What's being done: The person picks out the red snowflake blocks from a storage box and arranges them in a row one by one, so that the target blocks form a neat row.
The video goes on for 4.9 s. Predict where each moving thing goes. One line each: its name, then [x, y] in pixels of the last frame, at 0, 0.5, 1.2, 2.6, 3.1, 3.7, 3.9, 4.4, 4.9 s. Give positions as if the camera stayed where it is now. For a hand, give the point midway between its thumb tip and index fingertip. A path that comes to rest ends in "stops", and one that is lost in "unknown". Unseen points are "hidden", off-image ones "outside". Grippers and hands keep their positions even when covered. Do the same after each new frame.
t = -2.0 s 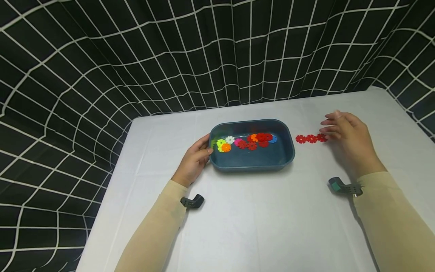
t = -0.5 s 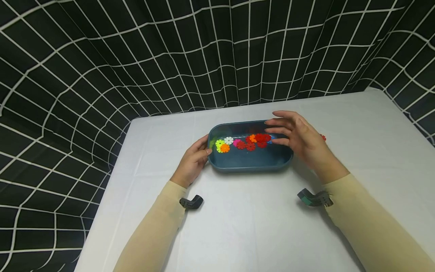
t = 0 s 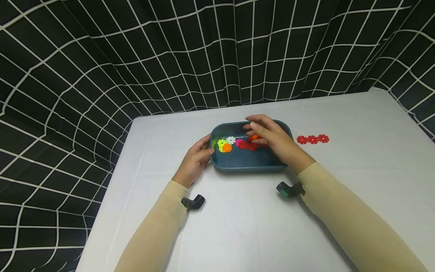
red snowflake block: [243, 145] [243, 145] [243, 145] [242, 135] [244, 130] [255, 128] [261, 129] [276, 131] [295, 132]
right hand: [252, 122] [244, 119] [247, 143] [245, 135] [248, 128] [259, 125] [263, 125] [279, 127] [299, 128]

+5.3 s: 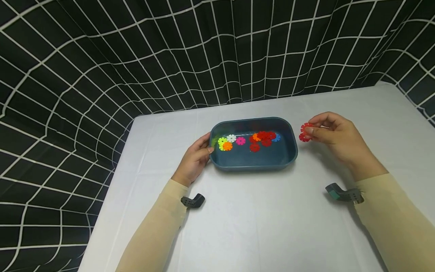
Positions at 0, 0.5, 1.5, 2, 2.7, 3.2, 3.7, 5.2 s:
red snowflake block: [307, 128] [319, 126] [338, 133] stops
right hand: [312, 127] [325, 124] [345, 127] [345, 129] [351, 127] [345, 131] [345, 132] [353, 111]

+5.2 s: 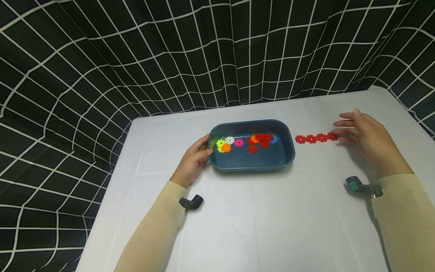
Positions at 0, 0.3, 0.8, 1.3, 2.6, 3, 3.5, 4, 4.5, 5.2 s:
red snowflake block: hidden hidden hidden hidden [257, 138] [253, 138] [250, 138] [246, 139] [241, 138] [231, 133]
right hand: [348, 113] [353, 105] [337, 102] [291, 111] [259, 128] [256, 136] [253, 138] [253, 134] [245, 137] [236, 136]

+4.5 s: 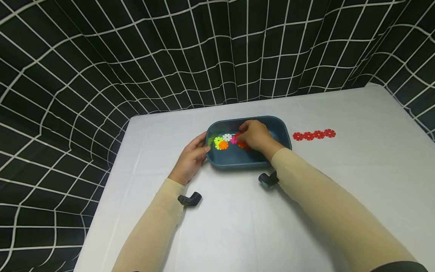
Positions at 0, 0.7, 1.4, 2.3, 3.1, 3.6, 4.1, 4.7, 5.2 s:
red snowflake block: [239, 136] [229, 131] [230, 124] [250, 125] [276, 122] [302, 115] [318, 113] [336, 115] [344, 126]
right hand: [243, 134] [234, 133] [232, 122] [255, 121] [281, 118] [307, 111] [324, 108] [343, 109] [350, 121]

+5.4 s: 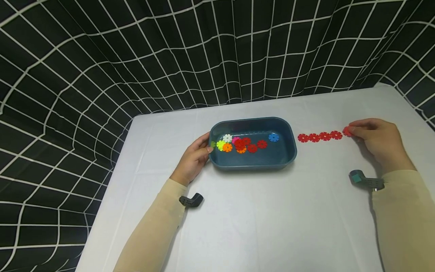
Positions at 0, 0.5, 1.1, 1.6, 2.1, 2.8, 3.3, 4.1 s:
right hand: [357, 126] [357, 127] [361, 124] [364, 112] [351, 101] [314, 105] [272, 120] [251, 122]

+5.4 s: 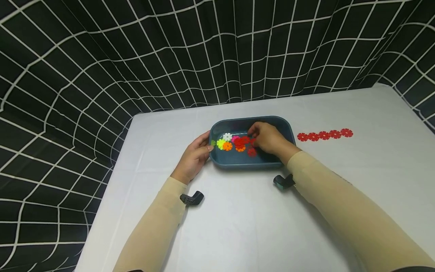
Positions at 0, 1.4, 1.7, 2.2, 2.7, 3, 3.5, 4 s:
red snowflake block: [253, 141] [252, 139] [249, 135] [249, 131] [252, 127] [260, 123] [279, 120] [301, 119]
right hand: [255, 139] [254, 138] [252, 135] [253, 128] [256, 124] [264, 119] [283, 116] [305, 115]

